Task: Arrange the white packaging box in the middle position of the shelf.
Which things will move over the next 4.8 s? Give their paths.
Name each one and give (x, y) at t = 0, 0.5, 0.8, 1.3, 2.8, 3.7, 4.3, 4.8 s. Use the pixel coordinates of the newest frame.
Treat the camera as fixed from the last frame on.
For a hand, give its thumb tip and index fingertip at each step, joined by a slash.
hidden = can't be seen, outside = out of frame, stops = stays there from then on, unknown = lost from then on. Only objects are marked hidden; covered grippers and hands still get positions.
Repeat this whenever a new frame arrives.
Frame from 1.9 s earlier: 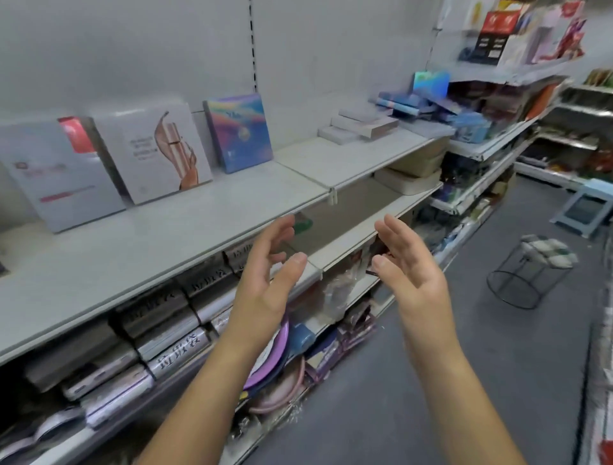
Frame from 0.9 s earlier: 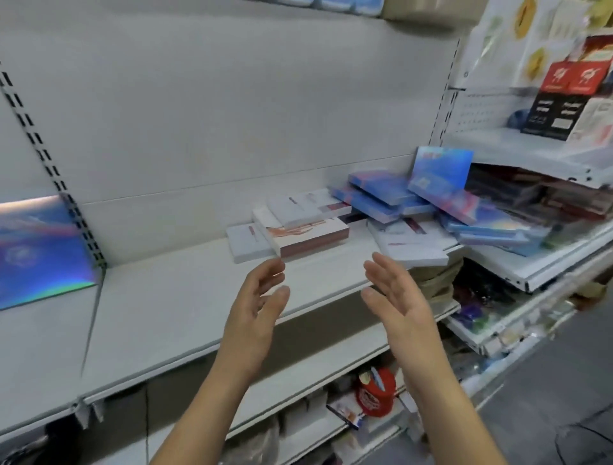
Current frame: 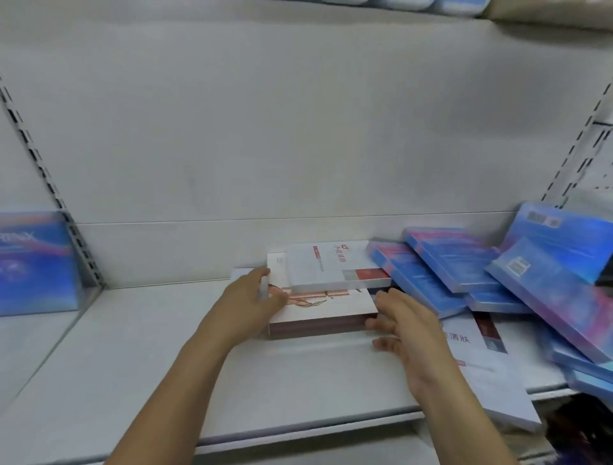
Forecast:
white box with red corner: (333, 265) (299, 277) (322, 268) (271, 265) outside outside outside outside
white box with rose-gold bottle picture: (319, 304) (295, 323) (289, 323) (293, 325) (227, 293) outside outside outside
left hand: (283, 288)/(273, 268) (248, 290)/(236, 296) (239, 280)/(258, 257) (254, 247)/(255, 232) outside outside outside outside
right hand: (377, 294)/(381, 290) (343, 272)/(341, 289) (356, 252)/(353, 258) (342, 245)/(337, 267) (255, 289)/(263, 267) outside outside outside

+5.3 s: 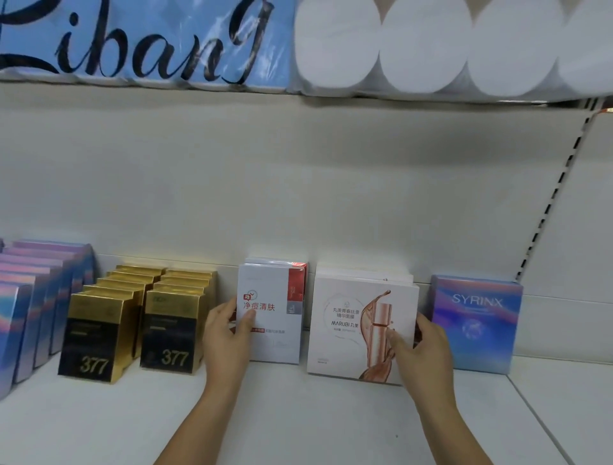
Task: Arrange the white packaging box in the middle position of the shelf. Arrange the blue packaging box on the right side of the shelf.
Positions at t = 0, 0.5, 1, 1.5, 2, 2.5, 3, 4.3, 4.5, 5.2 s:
left hand: (252, 310)/(242, 297) (255, 308)/(244, 292) (289, 357)/(268, 308) outside/(346, 440) outside unknown
right hand: (392, 325)/(405, 310) (390, 326)/(405, 307) (405, 352)/(419, 309) outside unknown

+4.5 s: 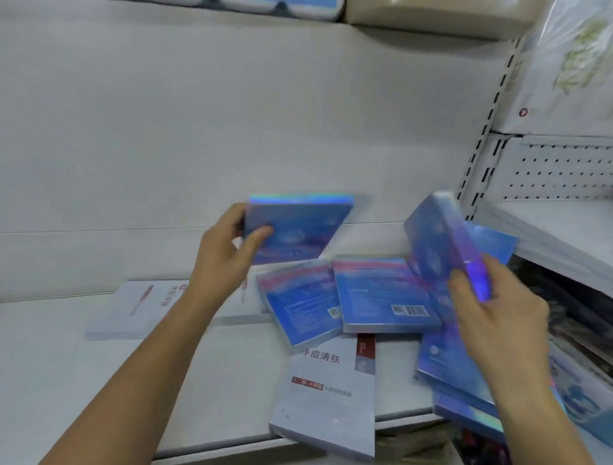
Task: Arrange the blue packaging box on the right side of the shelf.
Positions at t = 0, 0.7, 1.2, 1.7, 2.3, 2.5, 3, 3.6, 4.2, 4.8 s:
blue holographic SYRINX box: (297, 227) (111, 273) (122, 274) (144, 267) (107, 267) (75, 278) outside outside hidden hidden
blue holographic SYRINX box: (445, 254) (294, 243) (316, 254) (310, 260) (290, 292) (274, 285) (218, 303) outside hidden hidden
left hand: (266, 225)/(265, 212) (82, 274)/(84, 251) (49, 261)/(83, 251) (102, 269)/(112, 267) (50, 275)/(75, 256) (8, 290)/(38, 269) outside unknown
right hand: (455, 271)/(454, 270) (309, 263)/(313, 243) (349, 238)/(330, 235) (346, 261)/(347, 231) (320, 276)/(313, 265) (300, 273)/(296, 263) (246, 288)/(237, 287) outside unknown

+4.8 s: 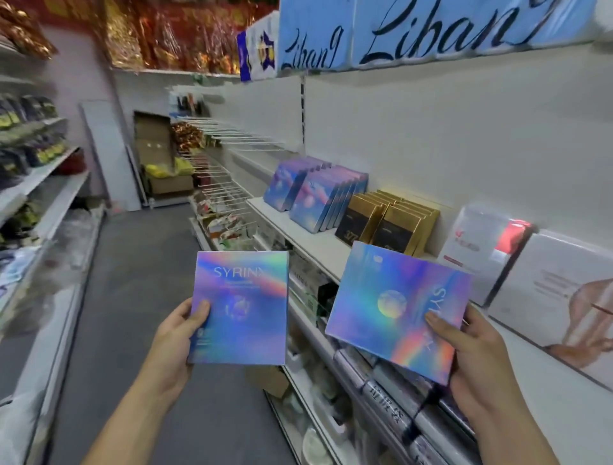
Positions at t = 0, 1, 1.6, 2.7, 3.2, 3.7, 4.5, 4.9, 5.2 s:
blue holographic SYRINX box: (239, 307) (240, 198) (261, 179) (270, 181) (271, 184) (273, 185) (239, 163) (239, 163) hidden
blue holographic SYRINX box: (397, 310) (308, 202) (303, 185) (289, 190) (295, 194) (295, 194) (262, 174) hidden hidden
left hand: (210, 306)/(220, 301) (226, 196)/(233, 194) (252, 177)/(258, 176) (269, 181)/(272, 175) (270, 183)/(271, 178) (270, 184)/(272, 178) (252, 171)/(271, 161) (269, 243)/(317, 225) (344, 373)/(420, 346)
right hand: (426, 319)/(429, 293) (318, 202)/(329, 196) (321, 175)/(336, 173) (308, 193)/(322, 179) (314, 195)/(328, 183) (313, 195)/(325, 187) (274, 185)/(287, 166) (274, 296)/(306, 281) outside

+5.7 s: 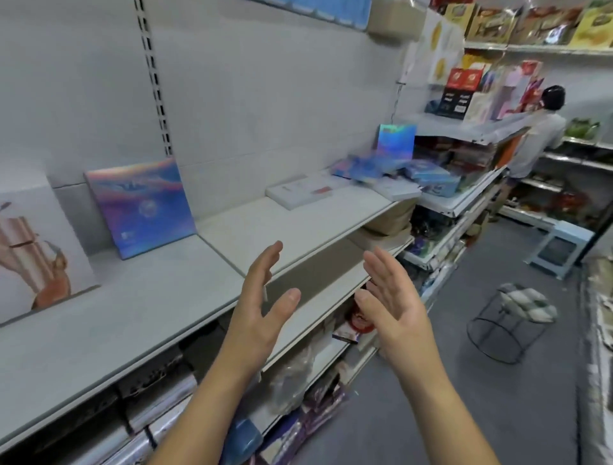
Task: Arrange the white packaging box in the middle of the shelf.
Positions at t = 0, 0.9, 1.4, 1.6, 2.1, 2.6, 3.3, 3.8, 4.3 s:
blue holographic SYRINX box: (352, 170) (352, 170) (352, 170) (352, 170) (356, 175) (362, 151) (347, 186) (339, 172) (338, 186)
blue holographic SYRINX box: (375, 165) (375, 165) (375, 165) (375, 165) (383, 161) (382, 140) (381, 155) (385, 142) (369, 153)
left hand: (297, 290)/(282, 243) (399, 174)/(376, 162) (389, 161)/(367, 152) (374, 164)/(357, 157) (368, 171)/(342, 162) (368, 158)/(369, 145) (357, 174)/(336, 178) (344, 158)/(335, 159) (348, 181)/(334, 185)
right hand: (359, 291)/(374, 245) (422, 179)/(425, 161) (404, 156)/(404, 141) (395, 154)/(390, 141) (379, 170)/(372, 155) (397, 142)/(391, 140) (393, 155)/(393, 148) (392, 145)/(393, 135) (375, 153)/(368, 142)

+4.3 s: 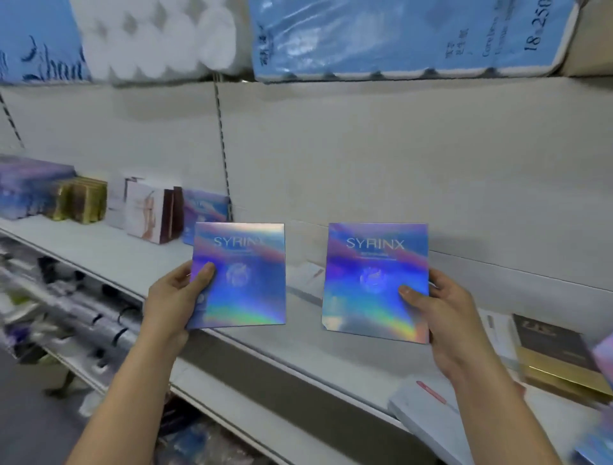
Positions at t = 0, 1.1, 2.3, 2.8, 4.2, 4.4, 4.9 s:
blue holographic SYRINX box: (239, 275) (119, 246) (155, 243) (198, 242) (209, 237) stops
blue holographic SYRINX box: (375, 282) (185, 229) (161, 203) (148, 187) (148, 187) (148, 187) hidden
left hand: (215, 268)/(217, 266) (93, 227)/(98, 229) (117, 218)/(127, 214) (161, 220)/(163, 214) (121, 208)/(144, 189) (124, 226)/(162, 208) (131, 370)/(212, 329)
right hand: (399, 291)/(402, 267) (211, 244)/(217, 231) (203, 234)/(209, 223) (209, 227)/(214, 223) (145, 213)/(167, 193) (155, 244)/(177, 221) outside

